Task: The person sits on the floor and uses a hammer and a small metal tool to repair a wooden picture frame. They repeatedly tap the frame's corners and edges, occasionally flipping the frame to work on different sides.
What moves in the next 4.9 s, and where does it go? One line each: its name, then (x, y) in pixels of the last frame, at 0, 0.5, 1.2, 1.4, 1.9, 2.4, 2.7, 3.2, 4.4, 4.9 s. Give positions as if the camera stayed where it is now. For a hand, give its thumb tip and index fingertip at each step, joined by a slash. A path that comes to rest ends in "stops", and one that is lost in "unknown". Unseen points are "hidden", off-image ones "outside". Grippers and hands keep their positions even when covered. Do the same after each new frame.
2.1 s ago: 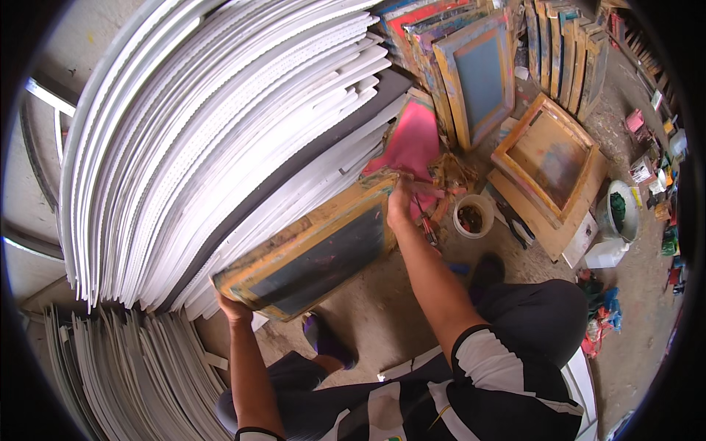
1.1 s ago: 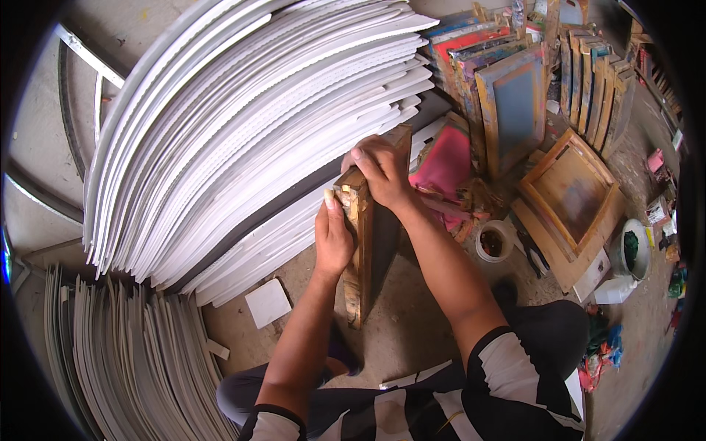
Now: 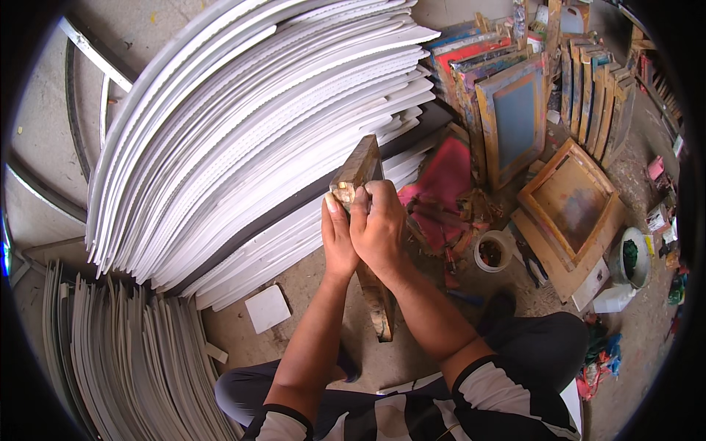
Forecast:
wooden screen frame with dark mesh: (366, 226) (358, 229) (359, 233) (360, 236) (368, 235) (357, 238) (356, 239) (358, 237) (350, 233) (350, 234)
left hand: (332, 203)/(349, 193) (321, 202)/(336, 192) (333, 200)/(347, 196) (337, 200)/(350, 201) (350, 205)/(360, 211) (330, 216)/(343, 215) (327, 221)/(340, 216) (320, 224)/(335, 209) (307, 223)/(330, 224) (303, 227)/(326, 225)
right hand: (359, 191)/(366, 193) (351, 206)/(363, 199) (359, 213)/(355, 206) (367, 205)/(362, 203) (380, 189)/(382, 193) (354, 205)/(360, 203) (347, 206)/(354, 212) (357, 194)/(357, 203) (363, 218)/(359, 211) (341, 234)/(340, 226)

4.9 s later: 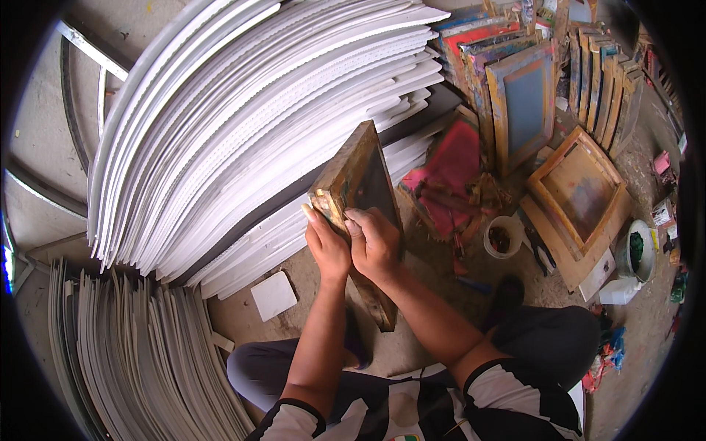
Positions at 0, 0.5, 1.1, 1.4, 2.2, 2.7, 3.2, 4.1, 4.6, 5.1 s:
small scrap of brown tape: (343, 216) (340, 228) (391, 184) (439, 175) hidden hidden hidden hidden hidden hidden
left hand: (311, 212)/(333, 210) (306, 223)/(326, 217) (305, 227)/(329, 224) (303, 222)/(328, 215) (304, 228)/(319, 219) (304, 247)/(318, 233) (322, 247)/(336, 241) (336, 243)/(341, 248) stops
right hand: (350, 219)/(350, 210) (336, 238)/(342, 225) (394, 185)/(386, 195) (440, 169)/(437, 165) (459, 171)/(464, 168) (392, 180)/(393, 174) (345, 234)/(337, 230) (355, 233)/(346, 230) (350, 235)/(348, 232) (358, 232)/(351, 229)

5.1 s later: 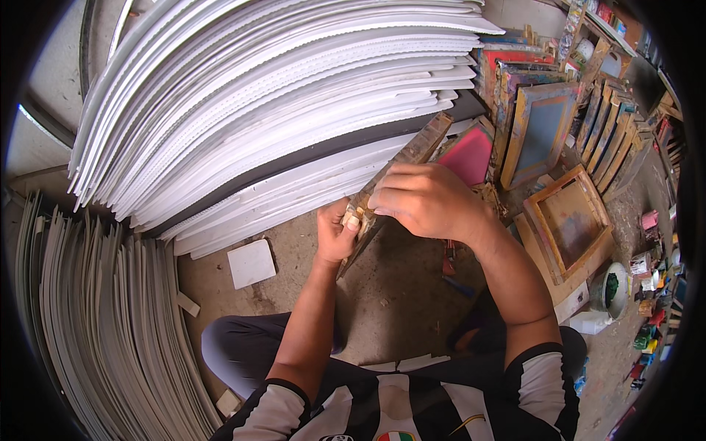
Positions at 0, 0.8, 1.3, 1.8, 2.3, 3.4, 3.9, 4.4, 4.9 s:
left hand: (355, 217)/(351, 222) (358, 217)/(353, 222) (358, 218)/(352, 222) (359, 219)/(353, 222) (359, 219)/(354, 222) (359, 213)/(356, 212) (389, 223)/(373, 221) stops
right hand: (389, 207)/(383, 203) (381, 207)/(385, 200) (385, 211)/(382, 206) (381, 206)/(384, 198) (375, 206)/(379, 195) (383, 197)/(382, 191) (389, 204)/(397, 201) (399, 198)/(403, 191) (415, 201)/(420, 194)

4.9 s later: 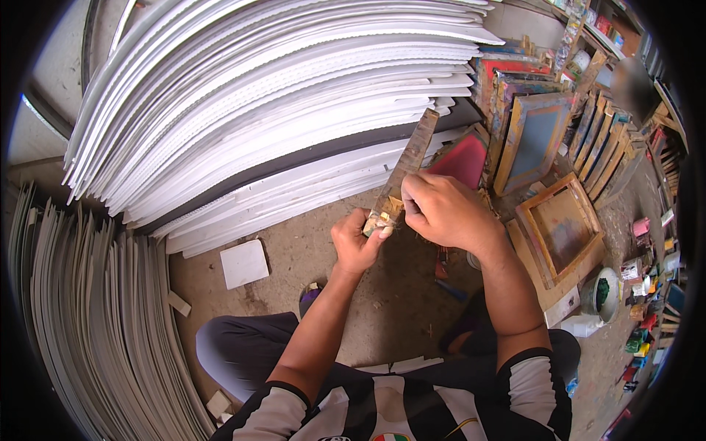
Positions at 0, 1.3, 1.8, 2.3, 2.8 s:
wooden screen frame with dark mesh: (398, 190) (399, 188) (382, 188) (344, 194) (362, 180)
small piece of yellowish tape: (394, 204) (398, 195) (442, 163) (395, 188) (317, 206)
left hand: (391, 226)/(374, 221) (395, 225)/(377, 222) (366, 223)/(357, 223) (264, 212)/(263, 197) (320, 201)/(317, 190)
right hand: (414, 203)/(419, 196) (405, 184)/(416, 186) (443, 159)/(448, 161) (395, 179)/(396, 182) (329, 197)/(339, 195)

